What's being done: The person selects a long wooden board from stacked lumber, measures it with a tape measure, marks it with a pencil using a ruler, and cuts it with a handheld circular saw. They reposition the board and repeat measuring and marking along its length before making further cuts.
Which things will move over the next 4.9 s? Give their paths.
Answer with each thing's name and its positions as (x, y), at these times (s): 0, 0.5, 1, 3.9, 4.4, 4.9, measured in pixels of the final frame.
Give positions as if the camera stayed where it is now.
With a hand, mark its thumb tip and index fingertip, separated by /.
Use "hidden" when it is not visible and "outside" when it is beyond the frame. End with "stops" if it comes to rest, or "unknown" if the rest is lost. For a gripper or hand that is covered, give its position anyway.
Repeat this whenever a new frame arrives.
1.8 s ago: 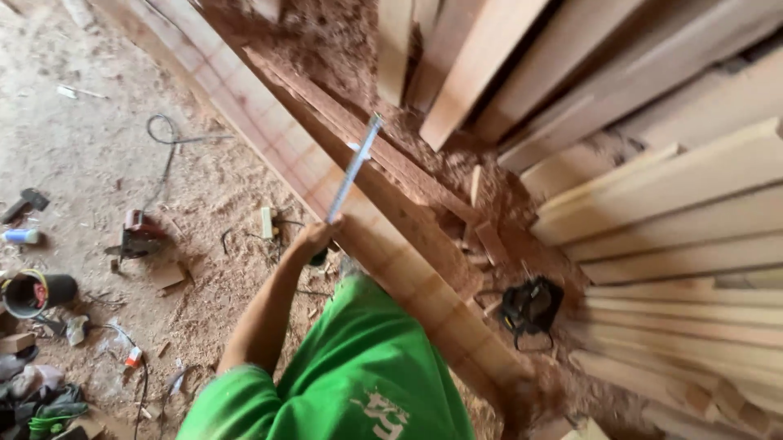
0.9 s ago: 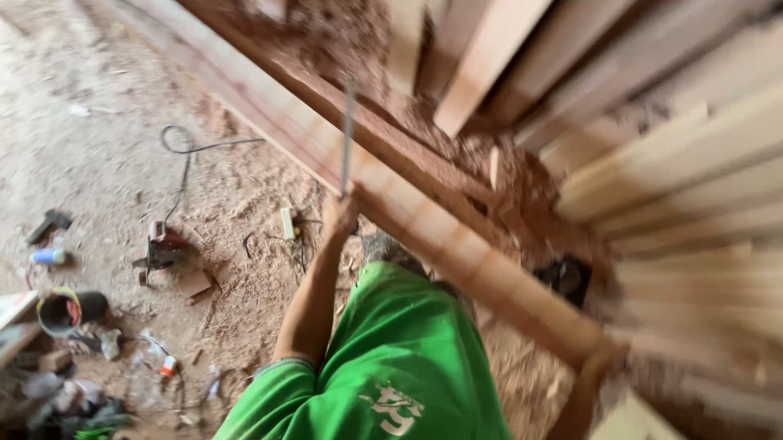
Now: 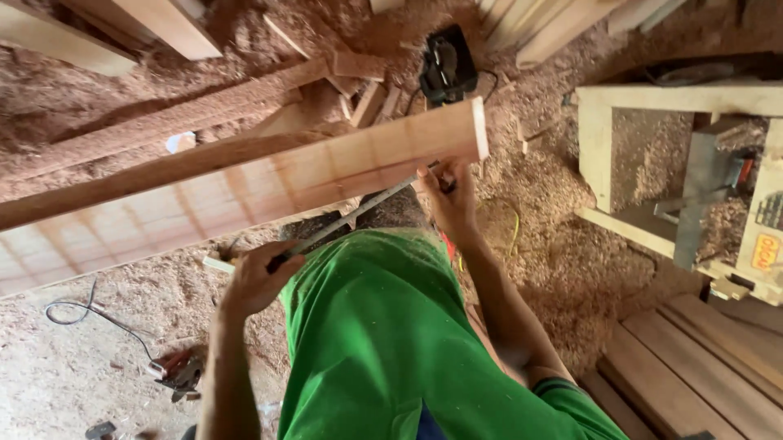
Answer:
tape measure: (276, 260) (224, 233) (194, 230) (151, 215) (236, 169) (233, 168)
black pen: (445, 183) (538, 160) (510, 151) (499, 146) stops
left hand: (304, 258)/(299, 239) (214, 242)/(208, 240) (155, 263)/(153, 259) (61, 266)/(59, 255) unknown
right hand: (422, 168)/(434, 169) (544, 128)/(537, 136) (489, 134)/(482, 151) (478, 132)/(476, 151) stops

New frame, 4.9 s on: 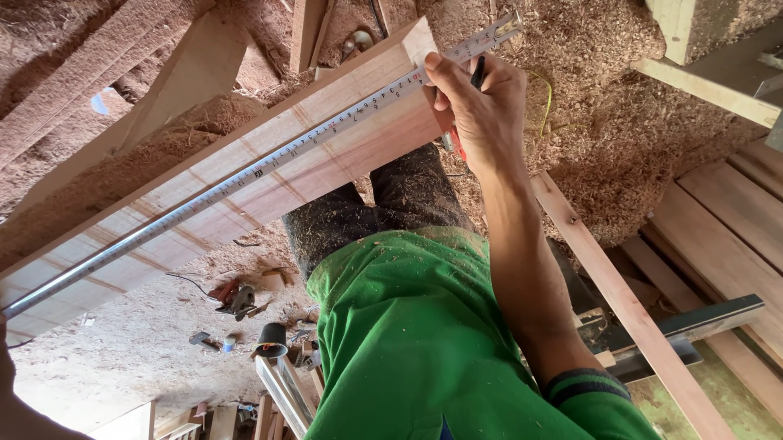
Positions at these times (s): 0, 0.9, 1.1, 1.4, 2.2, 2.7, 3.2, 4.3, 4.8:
long wooden board: (184, 210) (184, 210) (184, 210) (38, 284) (39, 276) outside outside outside outside
tape measure: (5, 315) outside outside outside outside outside outside outside outside
black pen: (477, 73) (357, 156) (237, 169) (209, 151) (241, 136) (281, 114) (25, 300) outside outside
right hand: (433, 65)/(438, 86) (323, 149)/(335, 146) (191, 196)/(192, 186) (171, 178)/(163, 169) (214, 159)/(176, 132) (260, 139)/(257, 117) outside/(41, 296) outside outside

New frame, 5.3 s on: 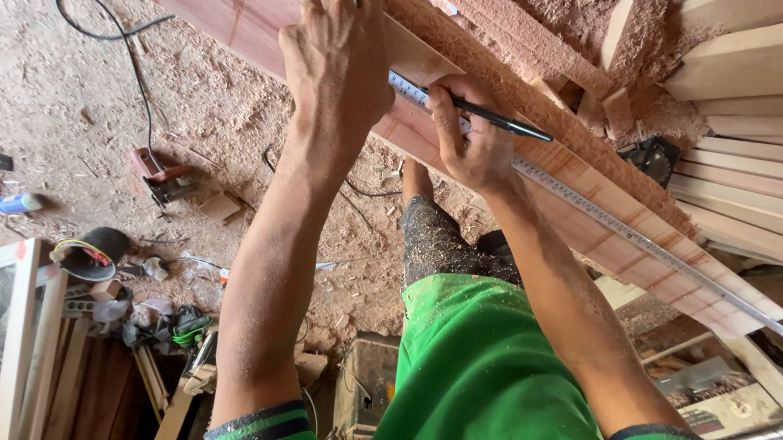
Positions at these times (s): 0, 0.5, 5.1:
tape measure: (387, 79) (387, 78) (672, 202)
left hand: (361, 74)/outside (362, 70)/(354, 1) unknown
right hand: (440, 95)/(434, 94) (437, 95)/(433, 92) (711, 310)/(703, 308)

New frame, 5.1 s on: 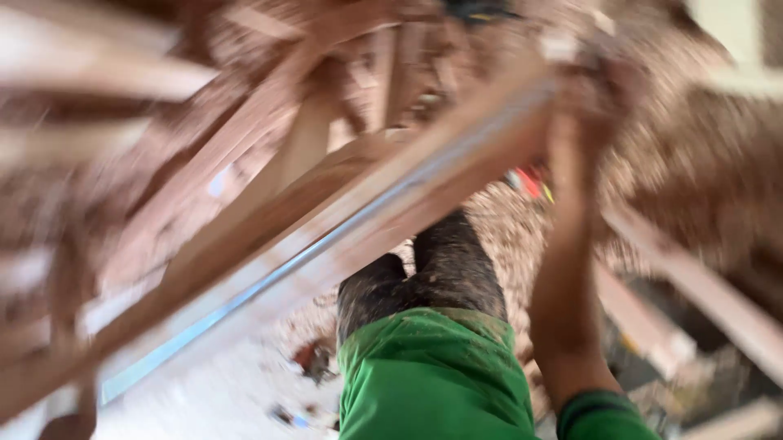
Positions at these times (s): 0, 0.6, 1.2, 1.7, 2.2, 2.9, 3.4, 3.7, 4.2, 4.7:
long wooden board: (257, 287) (257, 287) (257, 287) (257, 287) (257, 287) (257, 287) (257, 287) (271, 147) (248, 168) (207, 258)
tape measure: (92, 394) (120, 384) (171, 335) (170, 332) (129, 366) (270, 325) (622, 171) outside outside outside
black pen: hidden hidden hidden hidden hidden hidden (611, 139) (741, 32) hidden hidden

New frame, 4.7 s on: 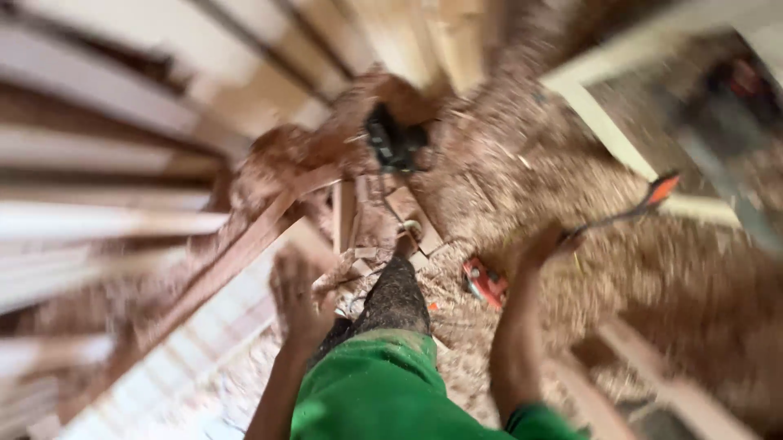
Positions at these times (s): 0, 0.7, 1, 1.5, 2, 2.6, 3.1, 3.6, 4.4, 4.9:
black pen: hidden (312, 366) (187, 435) (200, 435) (203, 407) outside outside outside hidden hidden
steel try square with orange handle: (630, 210) (237, 372) (134, 438) (95, 436) outside outside outside outside outside (136, 417)
left hand: (332, 293)/(306, 258) (214, 386)/(214, 367) (132, 429)/(109, 418) (71, 422)/(66, 415) (80, 430)/(76, 413) (83, 427)/(77, 412) (95, 419)/(74, 413) (94, 418)/(74, 412) outside (143, 422)/(158, 418)
right hand: (576, 212)/(588, 216) (304, 360)/(307, 359) outside/(181, 423) outside/(204, 431) (203, 422)/(216, 420) outside outside outside outside unknown

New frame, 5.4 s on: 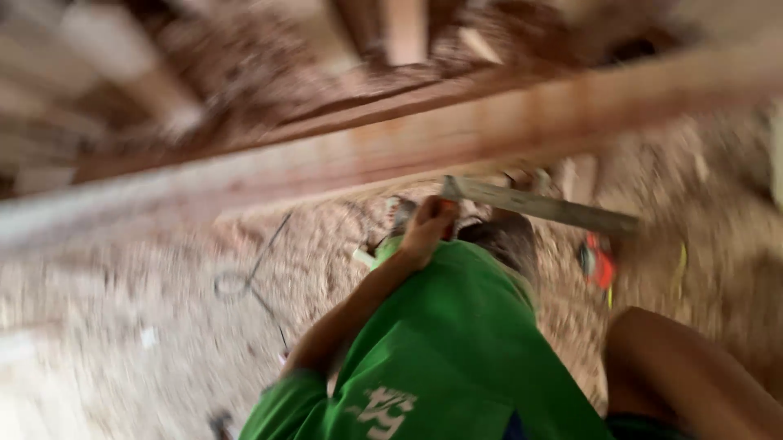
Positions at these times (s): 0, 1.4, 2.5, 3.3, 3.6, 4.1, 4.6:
long wooden board: (367, 153) (553, 115) (600, 93) (407, 145) (360, 154) (394, 150) (543, 130)
black handheld circular saw: (635, 62) (635, 62) (639, 94) hidden hidden hidden (689, 299)
left hand: (452, 208)/(452, 209) (650, 129)/(696, 62) (673, 131)/(732, 63) (703, 126)/(723, 57) (570, 148)/(577, 81) (396, 184)/(383, 110) (603, 164)/(615, 107)

